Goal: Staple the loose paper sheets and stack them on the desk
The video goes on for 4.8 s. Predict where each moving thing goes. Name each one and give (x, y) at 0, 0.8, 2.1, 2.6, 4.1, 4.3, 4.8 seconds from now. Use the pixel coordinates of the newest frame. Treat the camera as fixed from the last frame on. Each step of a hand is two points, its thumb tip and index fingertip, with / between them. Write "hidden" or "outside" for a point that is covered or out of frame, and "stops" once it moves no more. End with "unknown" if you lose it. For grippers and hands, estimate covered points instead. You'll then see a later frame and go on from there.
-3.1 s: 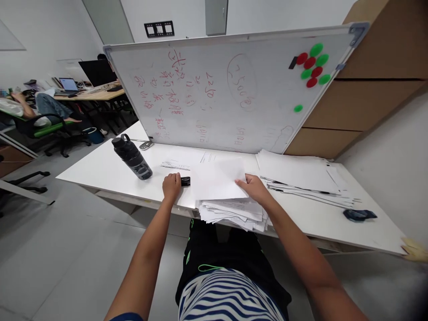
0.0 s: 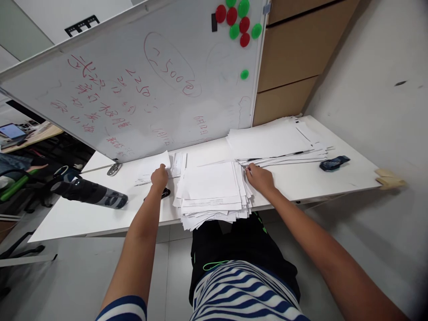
lightly printed paper set: (155, 164) (157, 165) (157, 164) (173, 144) (212, 182) (210, 182) (205, 180)
left hand: (166, 171)/(165, 168) (171, 173)/(166, 172) (164, 168)/(164, 170) (149, 167)/(154, 167) (183, 215)/(185, 212) (182, 208)/(181, 210) (181, 193)/(181, 188)
right hand: (248, 169)/(250, 170) (248, 170)/(250, 171) (248, 169)/(250, 170) (247, 168)/(247, 168) (223, 180)/(224, 171) (224, 184)/(221, 173) (222, 186)/(220, 181)

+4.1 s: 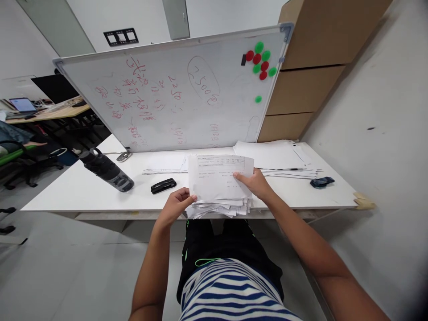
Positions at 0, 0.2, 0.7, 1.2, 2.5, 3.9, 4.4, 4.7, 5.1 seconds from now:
black stapler: (163, 185) (163, 185) (163, 185) (163, 185) (168, 185) (169, 186) (157, 193) (169, 185) (168, 187)
lightly printed paper set: (220, 177) (218, 178) (213, 176) (214, 176) (194, 181) (189, 184) stops
left hand: (195, 197)/(195, 196) (193, 192)/(191, 195) (194, 180)/(192, 178) (193, 186)/(192, 183) (167, 188)/(163, 183) (171, 167)/(170, 171) (175, 170)/(171, 169) (166, 166)/(164, 164) (168, 188)/(164, 184)
right hand: (234, 173)/(234, 168) (235, 175)/(231, 170) (230, 180)/(228, 177) (232, 181)/(230, 180) (204, 179)/(204, 177) (198, 172)/(200, 177) (200, 172)/(199, 175) (200, 173)/(200, 176) (202, 177)/(200, 177)

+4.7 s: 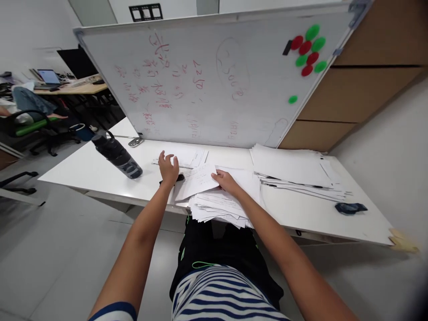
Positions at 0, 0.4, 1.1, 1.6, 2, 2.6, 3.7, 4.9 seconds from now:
black stapler: (177, 178) (174, 180) (172, 179) (172, 179) (172, 177) (163, 179) (159, 180) (159, 180)
lightly printed paper set: (198, 181) (197, 183) (210, 173) (225, 170) (230, 183) stops
left hand: (176, 159)/(174, 157) (175, 182)/(172, 177) (173, 182)/(167, 178) (173, 182)/(168, 178) (173, 181)/(167, 177) (168, 181)/(160, 174) (195, 161)/(189, 159) (196, 161)/(191, 162)
right hand: (212, 174)/(210, 177) (213, 178)/(210, 177) (231, 176)/(228, 176) (245, 175)/(243, 174) (264, 183)/(267, 180) (263, 188)/(266, 179) stops

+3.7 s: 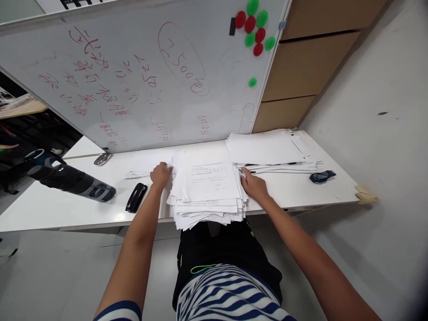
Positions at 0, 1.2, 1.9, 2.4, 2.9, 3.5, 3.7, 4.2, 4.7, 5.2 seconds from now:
densely printed paper set: (151, 163) (154, 163) (157, 163) (174, 149) (197, 179) (196, 188) (195, 188) (193, 188) (190, 195) (129, 237)
blank white paper sheet: hidden hidden hidden hidden hidden hidden hidden hidden (230, 172) (169, 162)
left hand: (171, 167)/(166, 166) (173, 167)/(168, 168) (168, 164)/(166, 168) (164, 156)/(168, 160) (166, 185)/(176, 178) (168, 195)/(167, 191) (168, 194)/(165, 194) (166, 194)/(166, 197) (170, 199)/(168, 193) (114, 258)/(112, 253)
right hand: (243, 177)/(243, 168) (243, 177)/(242, 168) (243, 177)/(243, 168) (242, 176)/(242, 168) (228, 184)/(223, 173) (225, 186)/(222, 181) (227, 185)/(222, 182) (229, 184)/(225, 191) (227, 184)/(233, 195) (187, 156)/(189, 162)

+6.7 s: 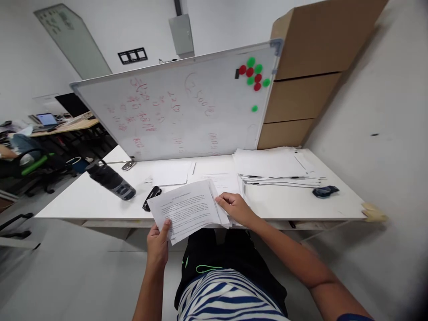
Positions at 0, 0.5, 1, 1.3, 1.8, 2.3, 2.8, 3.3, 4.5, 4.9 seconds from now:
black stapler: (152, 196) (152, 196) (152, 196) (152, 196) (152, 196) (152, 196) (152, 196) (155, 194) (160, 210) (157, 209)
densely printed paper set: (186, 210) (210, 185) (215, 181) (216, 182) (218, 187) (220, 204) (219, 206) (217, 209) (177, 220) (171, 225)
left hand: (169, 219)/(166, 215) (201, 190)/(195, 184) (201, 186)/(200, 184) (202, 182)/(202, 178) (202, 187)/(200, 182) (205, 200)/(202, 194) (202, 203)/(200, 196) (160, 194)/(151, 191) (162, 214)/(157, 209) (156, 205)/(157, 196)
right hand: (216, 198)/(219, 208) (239, 185)/(235, 184) (223, 187)/(223, 183) (225, 184)/(226, 182) (231, 188)/(230, 186) (234, 201)/(233, 199) (233, 203)/(231, 201) (230, 206)/(228, 204) (185, 218)/(184, 210) (179, 229)/(179, 230)

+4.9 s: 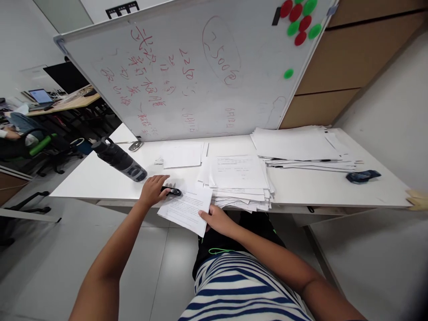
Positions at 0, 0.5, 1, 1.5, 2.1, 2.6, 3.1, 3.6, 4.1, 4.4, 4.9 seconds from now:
black stapler: (170, 191) (172, 191) (169, 191) (171, 191) (172, 193) (173, 184) (172, 183) (163, 185) (166, 185) stops
densely printed paper set: (187, 207) (187, 211) (188, 211) (186, 210) (190, 210) (208, 186) (230, 172) stops
left hand: (171, 186)/(170, 178) (182, 170)/(183, 169) (188, 175)/(184, 171) (185, 171)/(183, 171) (168, 183)/(173, 189) (164, 176)/(168, 182) (164, 176)/(168, 181) (182, 172)/(180, 170) (189, 161)/(189, 156) (189, 158)/(183, 155) (191, 161)/(187, 155)
right hand: (198, 212)/(197, 212) (194, 216)/(200, 231) (193, 215)/(201, 236) (194, 215)/(201, 234) (205, 208)/(206, 214) (230, 183)/(229, 192) (246, 168)/(249, 171) (268, 164)/(267, 157) (270, 164)/(270, 155) (269, 164)/(270, 156) (268, 165)/(268, 158)

